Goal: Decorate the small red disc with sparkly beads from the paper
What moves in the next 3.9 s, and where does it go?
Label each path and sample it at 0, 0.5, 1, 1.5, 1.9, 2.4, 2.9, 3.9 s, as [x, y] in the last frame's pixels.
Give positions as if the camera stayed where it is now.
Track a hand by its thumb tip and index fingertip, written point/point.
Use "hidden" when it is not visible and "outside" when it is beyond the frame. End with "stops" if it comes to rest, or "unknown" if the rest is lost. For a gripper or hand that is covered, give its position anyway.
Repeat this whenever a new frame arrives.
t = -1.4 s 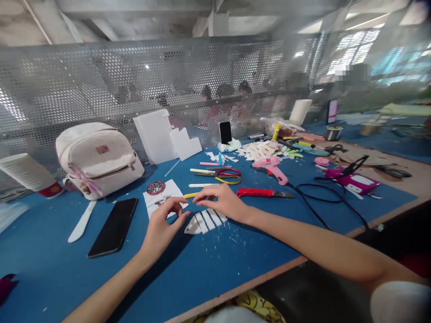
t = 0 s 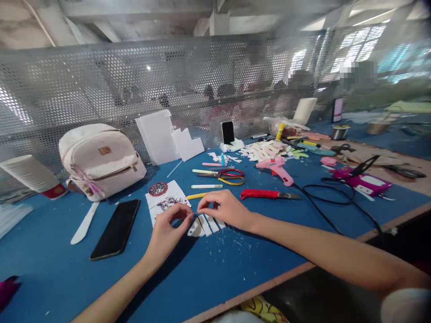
thin wire: [195, 214] [197, 215] [198, 213] [199, 211] [200, 207] [201, 205] [199, 199] [198, 194]
left hand: [192, 215]/[192, 218] [193, 216]/[194, 217] [191, 214]/[197, 215] [189, 214]/[199, 213] [189, 214]/[201, 210] [187, 214]/[199, 207] [190, 213]/[195, 202] [186, 205]/[188, 206]
right hand: [198, 211]/[199, 213] [198, 211]/[198, 213] [199, 209]/[200, 211] [201, 206]/[201, 209] [201, 204]/[202, 207] [202, 203]/[203, 205] [202, 199]/[204, 201] [212, 175]/[216, 179]

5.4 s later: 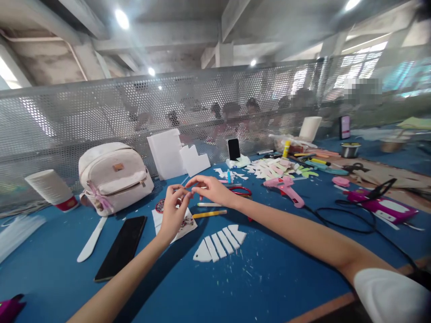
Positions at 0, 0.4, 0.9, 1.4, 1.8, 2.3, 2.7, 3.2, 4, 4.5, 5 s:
thin wire: [187, 189] [191, 199] [198, 192] stops
left hand: [190, 193]/[193, 198] [188, 199]/[190, 204] [171, 201]/[171, 200] [181, 217]/[181, 218] [172, 209]/[173, 209] [159, 207]/[164, 203] [161, 206]/[168, 203] [169, 204]/[167, 202] [164, 201]/[166, 202] [166, 200]/[167, 201] [176, 216]/[178, 217]
right hand: [192, 190]/[186, 189] [194, 201]/[194, 202] [198, 195]/[200, 196] stops

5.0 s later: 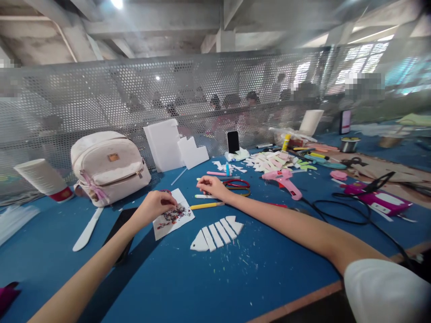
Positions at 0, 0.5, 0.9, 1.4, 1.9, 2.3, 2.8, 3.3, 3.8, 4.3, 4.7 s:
thin wire: [195, 184] [193, 189] [194, 188] [187, 201] [192, 193] stops
right hand: [197, 186]/[199, 187] [195, 189]/[198, 191] [196, 187]/[198, 190] [191, 199]/[193, 201] [195, 192]/[197, 193] stops

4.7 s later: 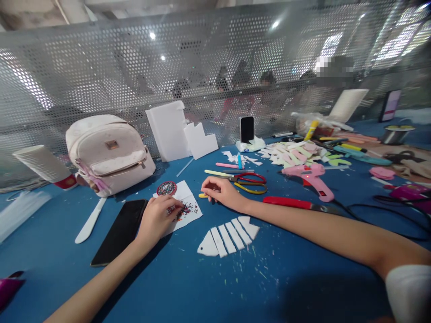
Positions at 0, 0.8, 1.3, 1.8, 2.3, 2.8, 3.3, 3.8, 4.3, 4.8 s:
thin wire: [199, 189] [199, 189] [199, 190] [199, 189] [199, 189] [199, 190] [199, 190] [197, 203] [197, 199] [198, 204]
left hand: [180, 206]/[182, 208] [179, 206]/[181, 209] [181, 208]/[181, 210] [180, 206]/[181, 211] [177, 208]/[180, 210] [181, 205]/[186, 207] [183, 205]/[184, 207] [189, 210]/[188, 208] stops
right hand: [202, 190]/[204, 192] [202, 190]/[204, 192] [202, 190]/[204, 192] [202, 191]/[204, 192] [202, 190]/[204, 192] [202, 191]/[204, 192] [201, 191]/[204, 192] [201, 203]/[202, 205] [201, 198]/[203, 200] [202, 204]/[202, 205]

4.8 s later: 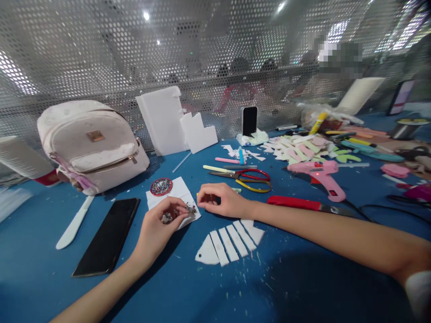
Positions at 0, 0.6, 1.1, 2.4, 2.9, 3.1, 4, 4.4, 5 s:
left hand: [186, 213]/[185, 208] [187, 213]/[186, 209] [187, 214]/[186, 210] [194, 214]/[191, 212] [195, 214]/[189, 217] [195, 214]/[189, 217] [195, 215]/[188, 214] [196, 218]/[191, 215] [193, 217]/[189, 211]

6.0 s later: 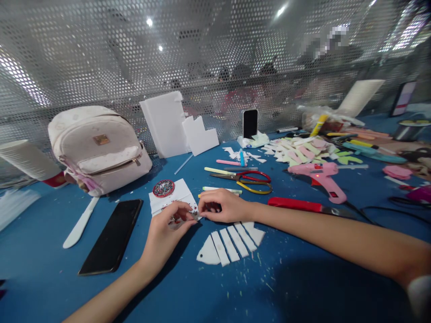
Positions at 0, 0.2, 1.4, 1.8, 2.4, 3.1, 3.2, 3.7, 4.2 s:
left hand: [195, 220]/[191, 213] [195, 221]/[192, 215] [196, 222]/[193, 217] [195, 223]/[192, 215] [197, 222]/[195, 213] [193, 218]/[191, 218] [193, 218]/[192, 220] [198, 219]/[197, 221] [202, 233]/[204, 239]
right hand: [203, 215]/[203, 216] [204, 215]/[204, 216] [203, 218]/[202, 218] [204, 218]/[202, 218] [203, 218]/[202, 219] [202, 213]/[202, 214] [202, 213]/[202, 214] [201, 222]/[201, 219] [203, 193]/[204, 193]

